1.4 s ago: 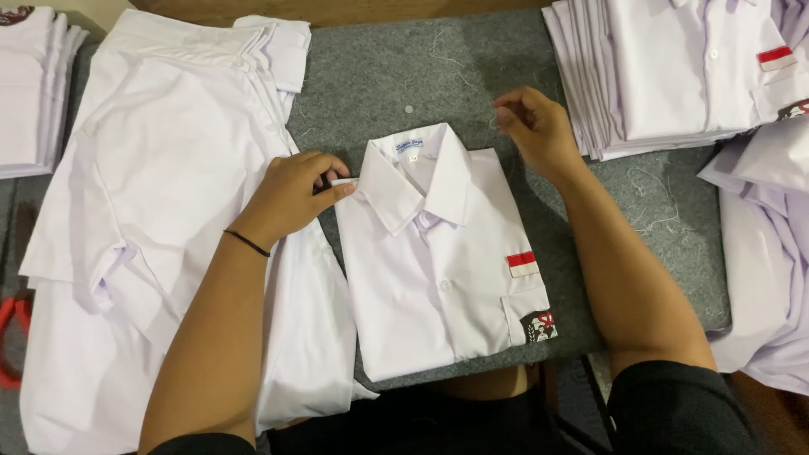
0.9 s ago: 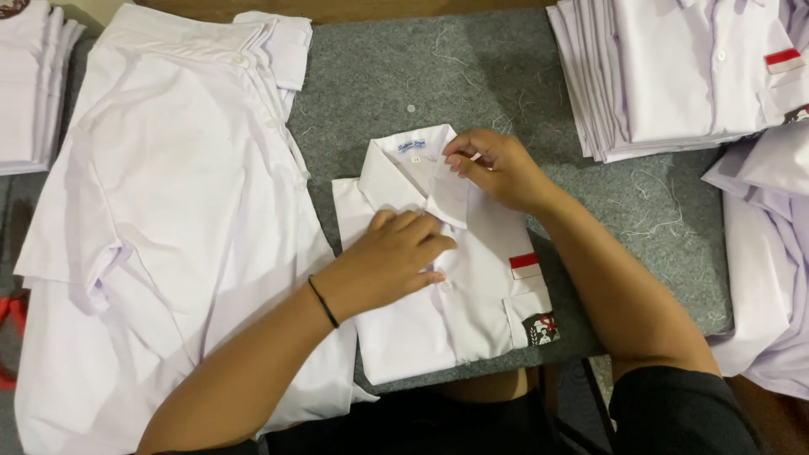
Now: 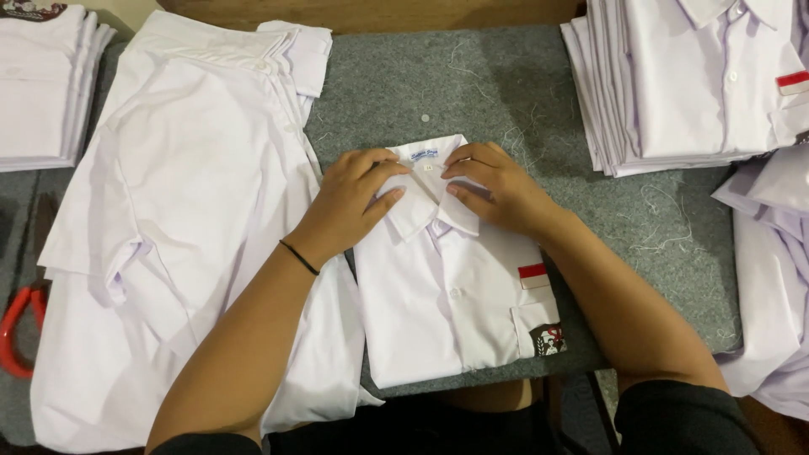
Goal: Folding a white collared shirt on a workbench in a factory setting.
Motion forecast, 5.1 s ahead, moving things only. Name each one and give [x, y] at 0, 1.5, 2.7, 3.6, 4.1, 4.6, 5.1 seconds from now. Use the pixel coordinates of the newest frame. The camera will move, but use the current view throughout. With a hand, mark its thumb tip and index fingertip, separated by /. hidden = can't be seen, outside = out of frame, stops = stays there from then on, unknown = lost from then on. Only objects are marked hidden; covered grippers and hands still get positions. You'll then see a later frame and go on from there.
left hand: [401, 191]/[407, 172] [433, 179]/[403, 184] [423, 159]/[395, 180] [432, 169]/[403, 187] [439, 170]/[405, 194] [420, 164]/[393, 176] [416, 156]/[389, 169]
right hand: [449, 189]/[444, 178] [424, 211]/[433, 212] [429, 202]/[437, 219] [423, 204]/[433, 212] [423, 197]/[431, 210] [431, 204]/[440, 211] [431, 208]/[437, 207]

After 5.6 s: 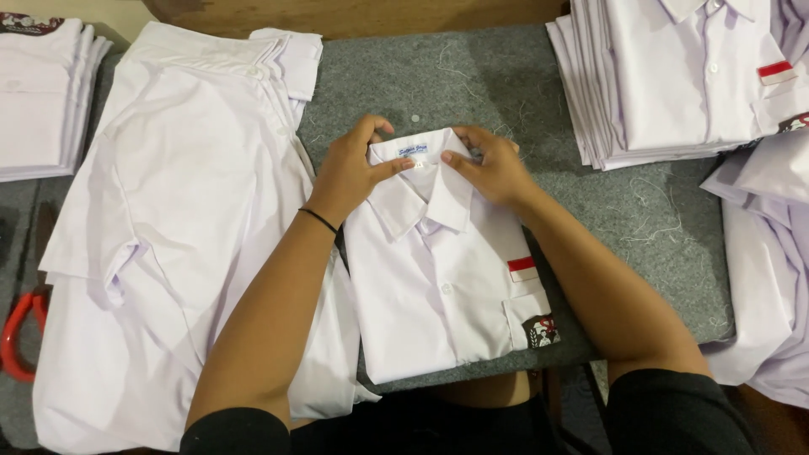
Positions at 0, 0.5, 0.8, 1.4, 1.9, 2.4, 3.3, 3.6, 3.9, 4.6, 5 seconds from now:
left hand: [413, 163]/[389, 134] [388, 165]/[382, 141] [393, 165]/[384, 137] [445, 229]/[444, 189] [444, 261]/[427, 192] [440, 270]/[435, 164] [424, 252]/[425, 174] [457, 316]/[460, 284] [449, 326]/[458, 328] [428, 333]/[453, 329] [449, 333]/[465, 331]
right hand: [442, 153]/[447, 133] [454, 144]/[453, 136] [460, 142]/[458, 139] [452, 145]/[460, 136] [435, 224]/[430, 200] [431, 220]/[437, 205] [442, 205]/[446, 200] [440, 209]/[444, 203] [436, 211]/[445, 213] [438, 214]/[439, 205] [433, 224]/[426, 218]

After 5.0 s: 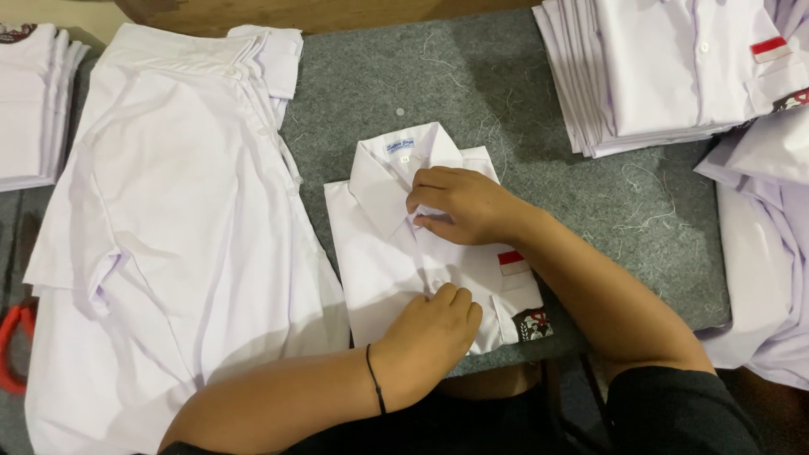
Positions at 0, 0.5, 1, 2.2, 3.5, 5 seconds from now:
left hand: [442, 329]/[458, 326] [440, 327]/[459, 326] [473, 322]/[487, 326] [423, 196]/[418, 203] [416, 198]/[411, 193] [364, 146]/[360, 159]
right hand: [420, 220]/[413, 214] [412, 207]/[415, 207] [426, 194]/[423, 188] [437, 174]/[437, 171] [415, 185]/[410, 146] [403, 194]/[398, 142]

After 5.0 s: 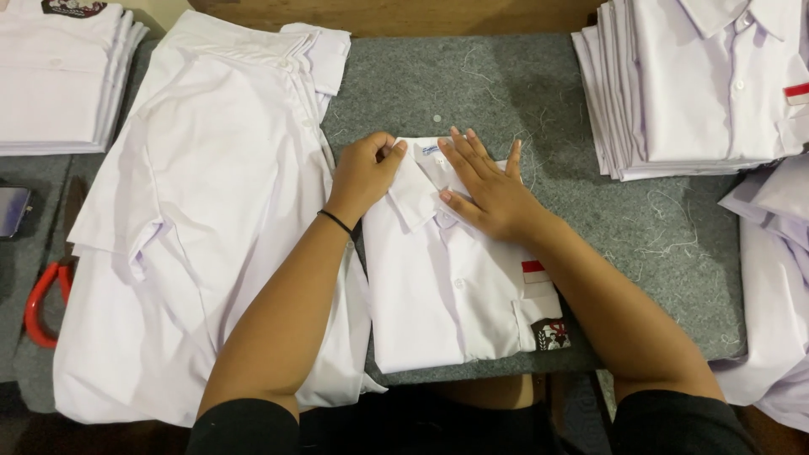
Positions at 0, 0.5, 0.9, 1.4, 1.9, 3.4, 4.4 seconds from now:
left hand: [403, 146]/[397, 158] [400, 144]/[392, 164] [399, 142]/[389, 165] [372, 178]/[373, 178] [366, 178]/[379, 170] [378, 177]/[367, 190] [374, 179]/[360, 193]
right hand: [441, 193]/[439, 144] [439, 195]/[438, 144] [420, 231]/[412, 175] [430, 219]/[418, 169] [511, 171]/[506, 159] [514, 161]/[517, 163] [512, 163]/[517, 172]

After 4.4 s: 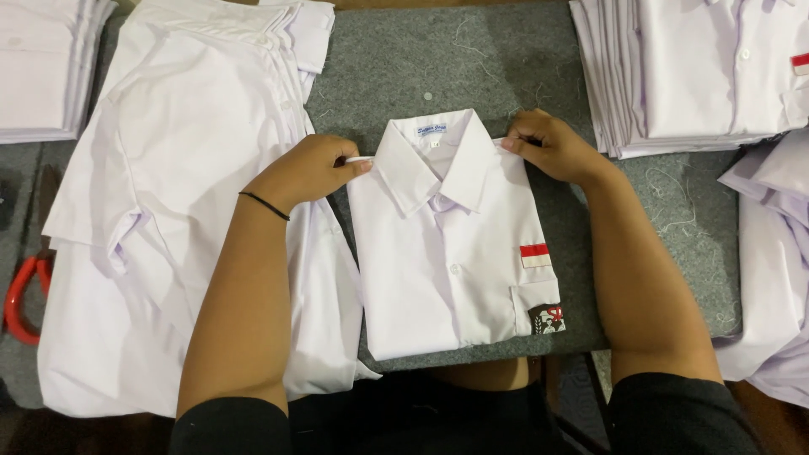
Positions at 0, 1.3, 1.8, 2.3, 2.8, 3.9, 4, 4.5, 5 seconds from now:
left hand: [362, 163]/[349, 178] [526, 362]/[565, 320] [531, 392]/[568, 325] [528, 386]/[565, 322] [525, 385]/[564, 322] [531, 405]/[560, 325] [532, 398]/[552, 340] [432, 204]/[425, 192] [427, 190]/[430, 198]
right hand: [507, 144]/[512, 153] [504, 164]/[504, 149] [505, 158]/[505, 149] [500, 199]/[490, 219] [532, 194]/[515, 205] [447, 207]/[434, 186] [448, 215]/[433, 193] [448, 215]/[444, 181] [450, 216]/[443, 179]

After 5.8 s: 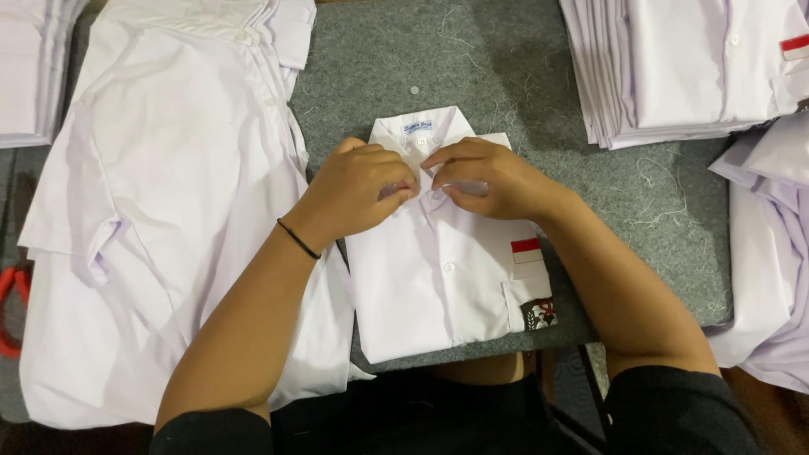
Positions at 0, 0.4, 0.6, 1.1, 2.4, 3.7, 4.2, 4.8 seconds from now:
left hand: [412, 193]/[406, 193] [413, 192]/[408, 188] [418, 191]/[416, 186] [432, 189]/[426, 182] [428, 197]/[423, 196] [421, 270]/[412, 213] [376, 387]/[371, 326] [370, 389]/[366, 356]
right hand: [445, 189]/[433, 188] [445, 186]/[434, 191] [449, 183]/[434, 191] [467, 169]/[453, 183] [466, 214]/[457, 210] [457, 240]/[457, 186] [509, 327]/[512, 270] [544, 325]/[557, 310]

